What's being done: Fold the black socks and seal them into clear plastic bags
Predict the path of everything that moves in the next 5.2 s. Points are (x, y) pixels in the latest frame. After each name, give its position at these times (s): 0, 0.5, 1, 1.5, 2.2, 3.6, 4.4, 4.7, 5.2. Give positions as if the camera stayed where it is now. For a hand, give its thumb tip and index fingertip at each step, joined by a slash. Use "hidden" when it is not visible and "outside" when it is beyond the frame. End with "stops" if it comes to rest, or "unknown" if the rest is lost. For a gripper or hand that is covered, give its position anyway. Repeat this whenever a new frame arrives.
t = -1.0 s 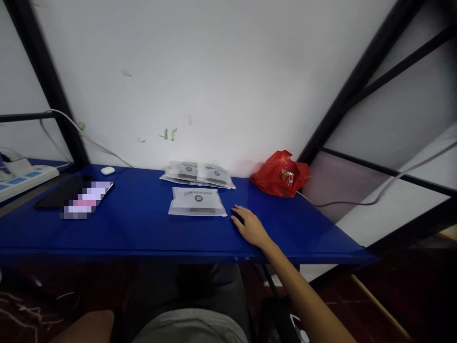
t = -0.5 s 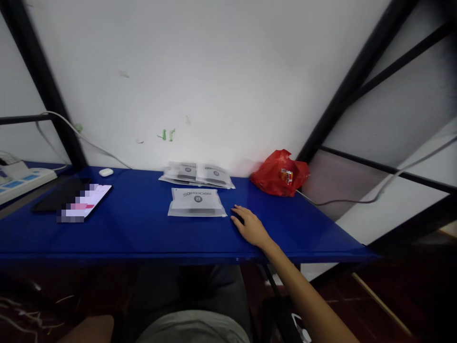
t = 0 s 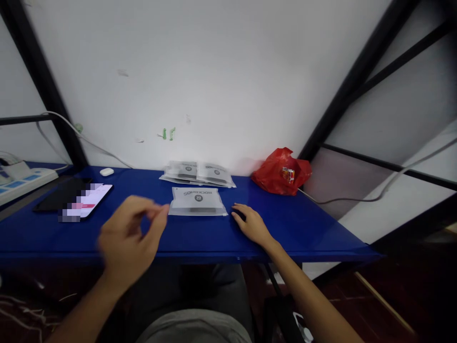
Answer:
frosted plastic zip bag with logo: (198, 202) (197, 202) (199, 193) (199, 165) (198, 169) (197, 168) (196, 170) (192, 188) (191, 194)
left hand: (163, 203)/(165, 202) (173, 202)/(171, 210) (172, 191)/(172, 197) (179, 162)/(179, 165) (194, 168)/(191, 162) (184, 201)/(183, 194) (184, 199)/(185, 194) (193, 204)/(196, 196) (188, 203)/(191, 206)
right hand: (233, 213)/(230, 207) (221, 203)/(220, 209) (225, 195)/(223, 200) (219, 167)/(217, 168) (204, 171)/(206, 164) (207, 188)/(205, 182) (201, 182)/(196, 180) (202, 199)/(197, 198) (211, 205)/(207, 201)

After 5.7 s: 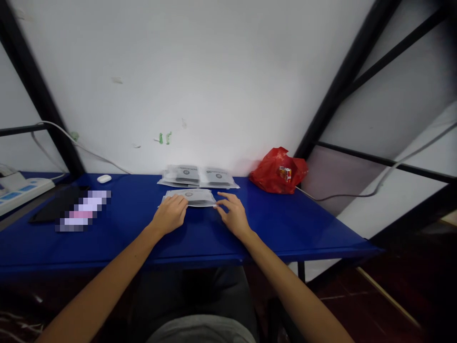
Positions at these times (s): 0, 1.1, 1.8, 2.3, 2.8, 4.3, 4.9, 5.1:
frosted plastic zip bag with logo: (189, 198) (189, 201) (197, 220) (195, 219) (206, 223) (130, 216) stops
left hand: (186, 205)/(186, 208) (182, 208)/(180, 212) (198, 204)/(199, 198) (194, 200)/(194, 203) (187, 202)/(186, 201) (159, 208)/(162, 204) (186, 206)/(183, 200) (186, 204)/(186, 197)
right hand: (216, 205)/(214, 205) (219, 208)/(214, 209) (224, 217)/(221, 216) (212, 211)/(215, 204) (211, 217)/(207, 212) (219, 207)/(220, 205) (231, 209)/(233, 201) (232, 209)/(232, 201)

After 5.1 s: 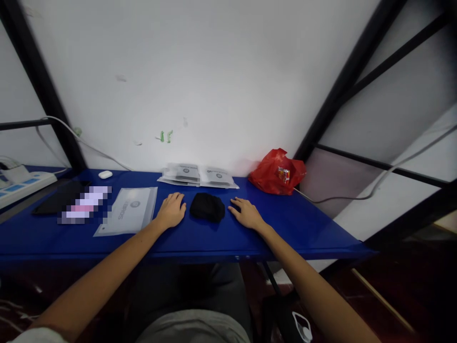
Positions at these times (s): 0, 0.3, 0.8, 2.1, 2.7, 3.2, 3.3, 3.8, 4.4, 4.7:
black fabric garment: (208, 207) (207, 205) (204, 206) (205, 214) (206, 208) (206, 199) (208, 196) (206, 215) (201, 203) (203, 216)
left hand: (185, 202)/(185, 195) (218, 218)/(215, 209) (212, 218)/(213, 214) (172, 201)/(171, 193) (182, 206)/(183, 198) (179, 189)/(181, 190) (180, 190)/(181, 190) (189, 228)/(188, 220) (180, 205)/(177, 201) (183, 209)/(183, 210)
right hand: (229, 207)/(230, 200) (231, 207)/(231, 200) (232, 208)/(231, 201) (241, 212)/(234, 207) (230, 203)/(227, 200) (231, 192)/(229, 191) (235, 194)/(234, 193) (221, 225)/(220, 211) (223, 201)/(221, 200) (228, 210)/(230, 212)

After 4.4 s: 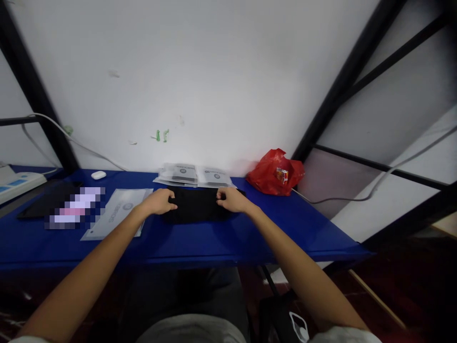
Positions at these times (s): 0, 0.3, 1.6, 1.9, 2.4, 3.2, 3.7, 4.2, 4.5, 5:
black fabric garment: (199, 205) (200, 219) (198, 213) stops
left hand: (176, 207)/(173, 203) (179, 213)/(179, 213) (180, 201)/(177, 194) stops
right hand: (220, 202)/(219, 202) (225, 213)/(227, 215) (222, 202)/(222, 196) stops

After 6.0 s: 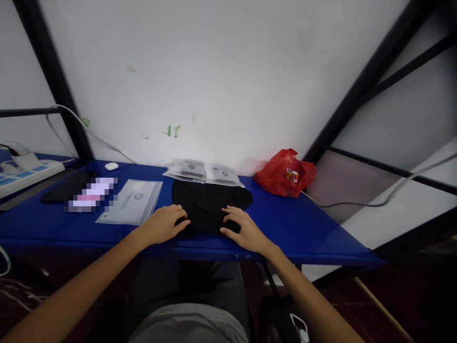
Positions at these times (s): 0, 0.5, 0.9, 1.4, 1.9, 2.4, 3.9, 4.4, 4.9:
black fabric garment: (206, 206) (206, 207) (206, 207) (205, 207) (201, 206) (204, 206) (202, 208) (207, 214) (185, 208)
left hand: (189, 222)/(188, 221) (173, 229)/(181, 228) (172, 223)/(177, 222) (172, 214)/(172, 216) (170, 204)/(171, 201) (175, 223)/(179, 213) (176, 208)/(175, 199) (180, 220)/(173, 220) (160, 184)/(156, 183)
right hand: (222, 230)/(222, 225) (233, 235)/(226, 228) (234, 235)/(228, 230) (237, 225)/(235, 229) (223, 203)/(225, 205) (225, 227)/(223, 214) (226, 209)/(225, 199) (235, 207)/(237, 194) (233, 205)/(235, 198)

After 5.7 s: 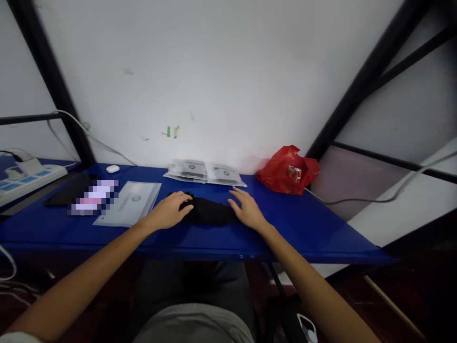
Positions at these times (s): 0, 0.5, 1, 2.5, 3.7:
black fabric garment: (208, 211) (188, 206) (193, 205) (204, 210) (203, 207)
left hand: (191, 205)/(193, 201) (175, 203)/(172, 198) (181, 203)/(176, 205) (175, 199)/(180, 194) (174, 204)/(176, 198)
right hand: (229, 201)/(227, 192) (192, 207)/(187, 203) (200, 213)/(191, 205) (199, 201)/(191, 196) (200, 211)/(196, 200)

